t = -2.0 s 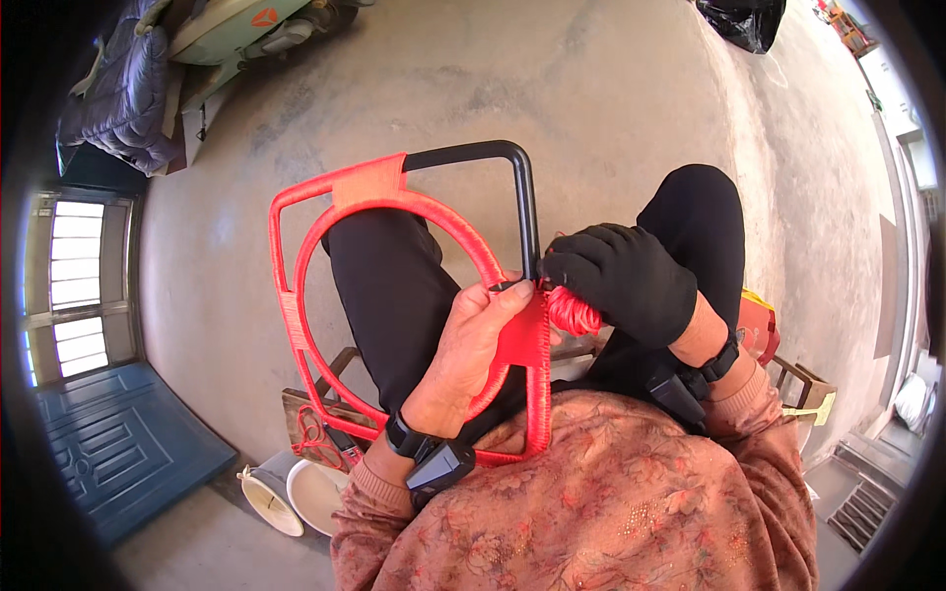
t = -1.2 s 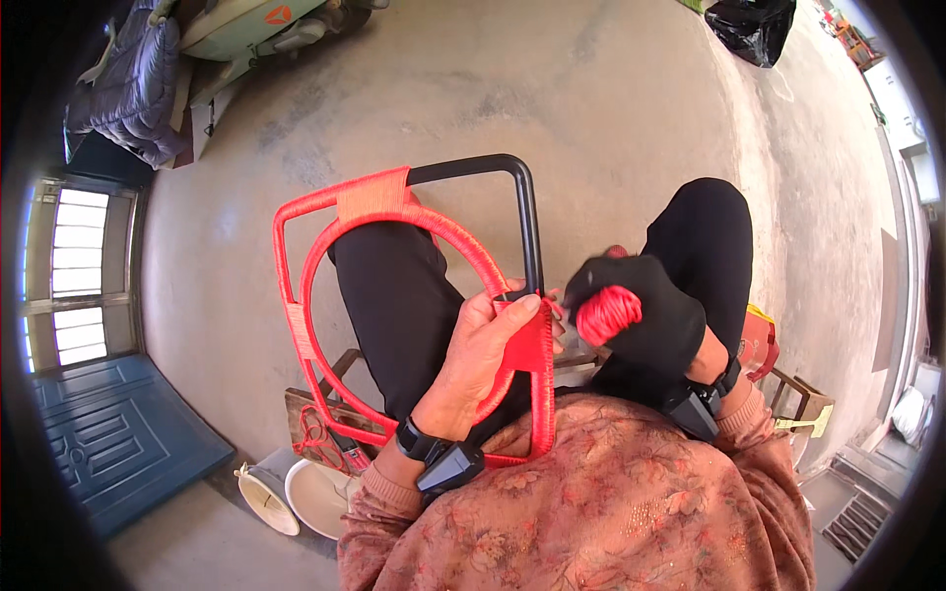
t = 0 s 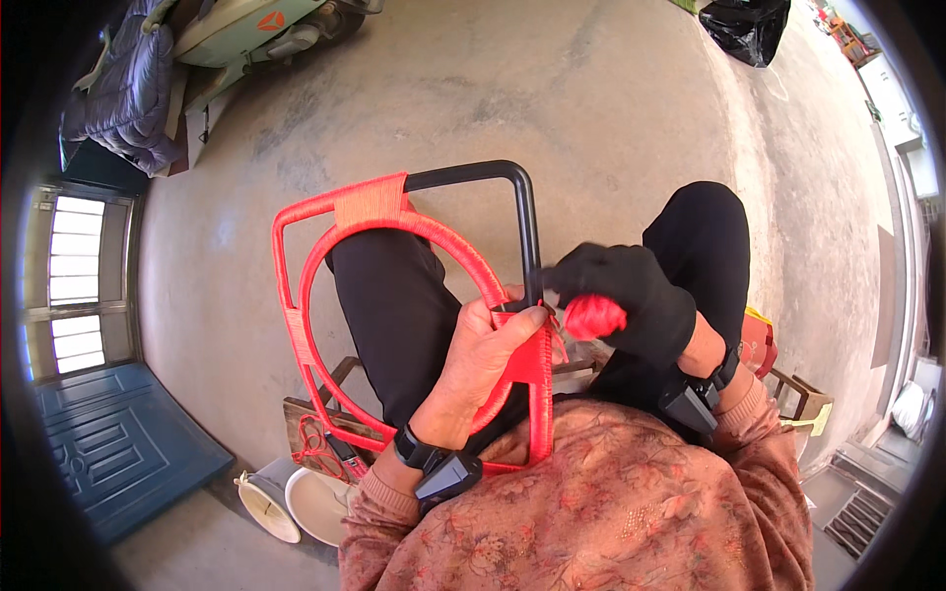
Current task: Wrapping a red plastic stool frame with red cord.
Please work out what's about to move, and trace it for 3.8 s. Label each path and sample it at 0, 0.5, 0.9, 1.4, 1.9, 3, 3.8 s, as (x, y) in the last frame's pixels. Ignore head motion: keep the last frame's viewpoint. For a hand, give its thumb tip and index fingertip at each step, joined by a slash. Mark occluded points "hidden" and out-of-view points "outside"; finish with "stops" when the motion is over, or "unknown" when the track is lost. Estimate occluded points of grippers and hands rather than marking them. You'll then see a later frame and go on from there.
stool frame partly wrapped in red cord: (411, 315) (407, 311) (405, 310) (407, 312) (422, 313) (415, 325) (418, 336)
bundle of red cord: (594, 316) (590, 310) (577, 316) (768, 246) (729, 290) (632, 271) (562, 192)
left hand: (542, 309)/(544, 304) (533, 310)/(536, 299) (535, 305)/(537, 305) (523, 300)/(527, 300) (473, 283)/(515, 282) (471, 311)/(468, 290) (493, 315)/(491, 300)
right hand: (582, 313)/(546, 272) (577, 306)/(561, 294) (567, 301)/(567, 295) (799, 209)/(784, 199) (754, 288)/(749, 259) (628, 277)/(626, 229) (523, 191)/(528, 187)

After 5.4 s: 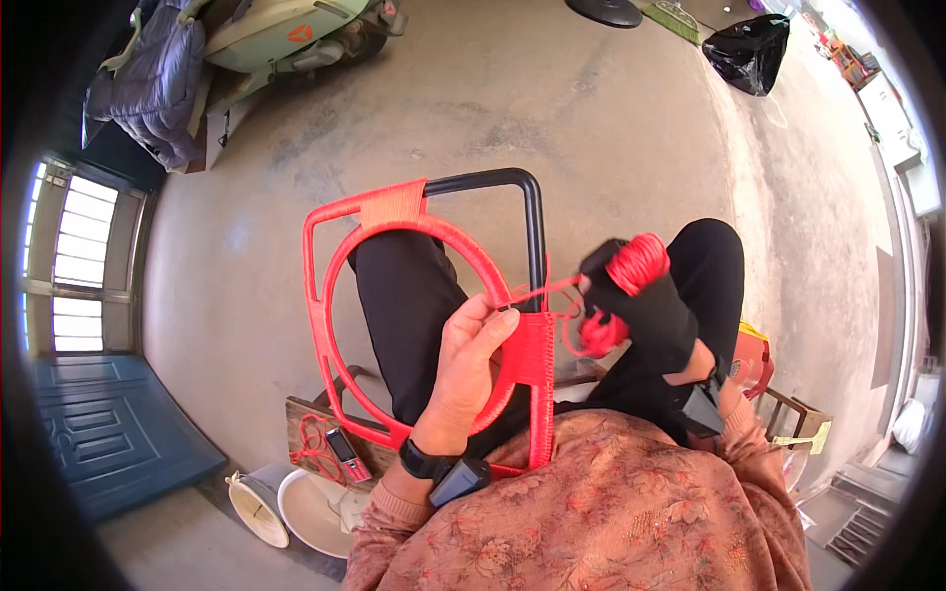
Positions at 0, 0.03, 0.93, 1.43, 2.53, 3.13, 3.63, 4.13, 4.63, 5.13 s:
bundle of red cord: (624, 284) (633, 290) (764, 294) (607, 311) (614, 306) (606, 302) (622, 310) (609, 307) stops
left hand: (510, 310)/(518, 297) (509, 310)/(518, 296) (508, 302)/(525, 297) (525, 317)/(532, 297) (523, 318)/(533, 302) (526, 317)/(536, 299) (525, 317)/(534, 301) (521, 320)/(530, 298) (489, 290)/(529, 295) (502, 300)/(524, 298)
right hand: (593, 298)/(589, 274) (600, 302)/(595, 275) (769, 258)/(763, 245) (608, 359)/(592, 335) (627, 362)/(609, 345) (568, 322)/(563, 310) (615, 364)/(598, 335) (582, 325)/(567, 310) (568, 322)/(559, 304) (579, 324)/(569, 306)

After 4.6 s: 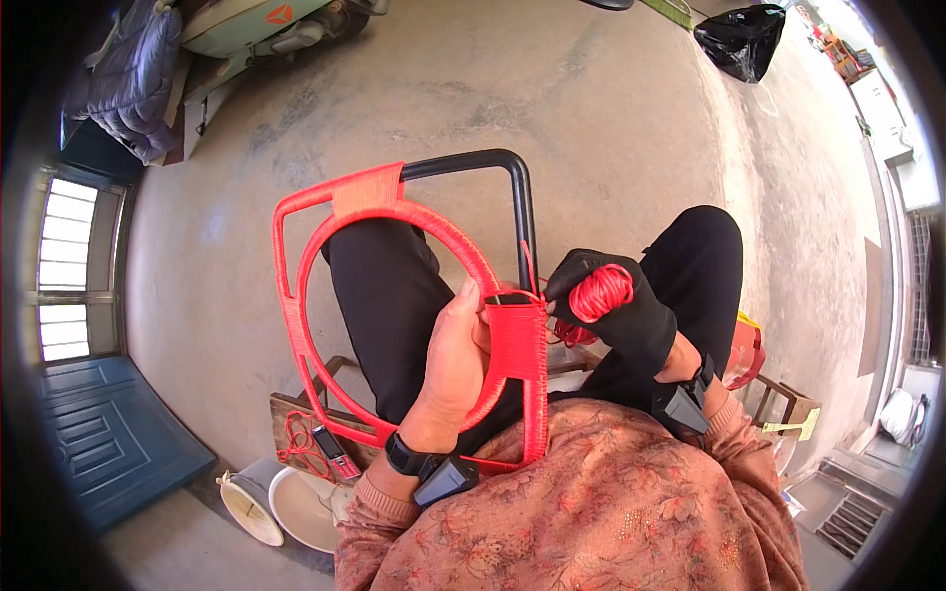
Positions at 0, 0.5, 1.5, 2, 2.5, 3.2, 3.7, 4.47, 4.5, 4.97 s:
bundle of red cord: (597, 297) (605, 298) (624, 295) (587, 304) (574, 305) (575, 305) (781, 298) (529, 252) (509, 263) (439, 293)
left hand: (476, 282)/(519, 286) (491, 291)/(513, 289) (540, 318)/(544, 299) (507, 317)/(488, 300) (504, 320)/(488, 306) (500, 312)/(489, 313) (499, 296)/(528, 309) (469, 306)/(455, 267) (468, 305)/(461, 273) (480, 316)/(476, 294)
right hand: (561, 314)/(552, 295) (573, 316)/(563, 297) (616, 259)/(615, 273) (543, 323)/(552, 293) (538, 326)/(545, 302) (540, 324)/(546, 298) (803, 267)/(787, 259) (536, 311)/(504, 286) (535, 310)/(500, 286) (517, 319)/(505, 282)

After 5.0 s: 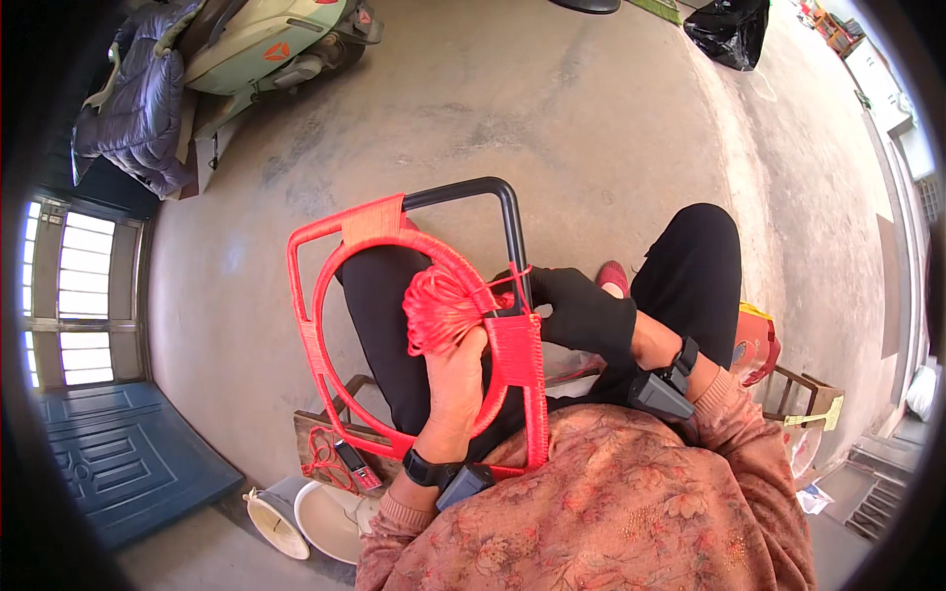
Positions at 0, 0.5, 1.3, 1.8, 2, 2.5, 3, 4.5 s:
stool frame partly wrapped in red cord: (414, 325) (413, 325) (412, 326) (411, 328) (411, 330) (412, 330) (409, 326) (417, 298)
bundle of red cord: (443, 307) (735, 261) (575, 297) (587, 331) (614, 309) (614, 296) (677, 304) hidden
left hand: (483, 327)/(478, 306) (477, 316)/(480, 285) (488, 313)/(496, 304) unknown
right hand: (515, 326)/(503, 293) (738, 231)/(725, 229) (539, 313)/(532, 288) (593, 331)/(571, 307) (596, 321)/(592, 303) (577, 299)/(584, 313) (673, 277)/(659, 272) (683, 269)/(680, 262)

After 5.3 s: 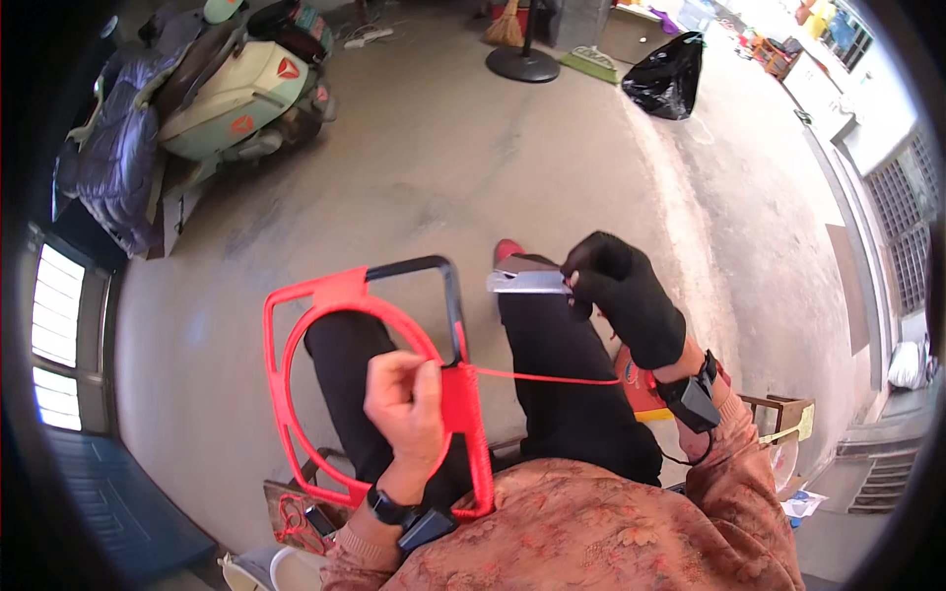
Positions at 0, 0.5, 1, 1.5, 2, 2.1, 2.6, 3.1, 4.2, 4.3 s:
stool frame partly wrapped in red cord: (375, 384) (406, 372) stops
small metal folding knife: (529, 281) (491, 370) (533, 383) (524, 405) (516, 308) (532, 308) (553, 338) (514, 375) (612, 219) (643, 213)
left hand: (423, 363)/(419, 362) (461, 348)/(469, 352) (510, 385)/(506, 384) (497, 379)/(494, 381) (492, 361)/(480, 346) (499, 365)/(490, 352) (489, 362)/(486, 358) (495, 366)/(487, 372) (479, 369)/(476, 378) (453, 360)/(456, 370)
right hand: (575, 282)/(572, 272) (524, 370)/(521, 349) (551, 372)/(545, 362) (544, 427)/(531, 429) (514, 341)/(524, 334) (521, 336)/(528, 331) (575, 358)/(572, 362) (550, 385)/(550, 381) (610, 251)/(603, 257) (644, 229)/(635, 237)

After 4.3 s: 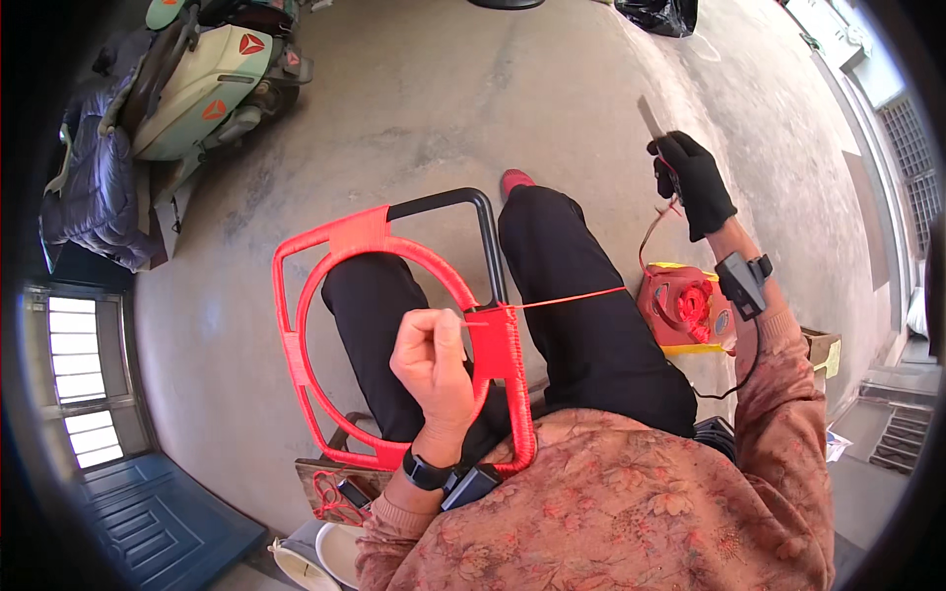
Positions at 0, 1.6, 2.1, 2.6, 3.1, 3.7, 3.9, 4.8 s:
stool frame partly wrapped in red cord: (399, 328) (354, 379) (363, 362) (363, 365) (372, 364) (358, 370) (365, 366) (364, 362)
bundle of red cord: (692, 306) (677, 219) (619, 272) (795, 228) (736, 241) (469, 297) (534, 304) (565, 271)
small metal folding knife: (653, 127) hidden (562, 276) stops
left hand: (449, 313)/(454, 323) (408, 342)/(434, 330) (463, 336)/(480, 325) (451, 329)/(470, 324) (443, 340)/(455, 328) (408, 348)/(374, 329) (427, 332)/(431, 319) (425, 328)/(433, 317)
right hand: (656, 145)/(647, 154) (686, 234)/(678, 199) (676, 196)/(627, 193) (811, 203)/(796, 193) (481, 367)/(451, 319) (483, 291)/(485, 272) (551, 299)/(550, 282) (593, 259)/(581, 252)

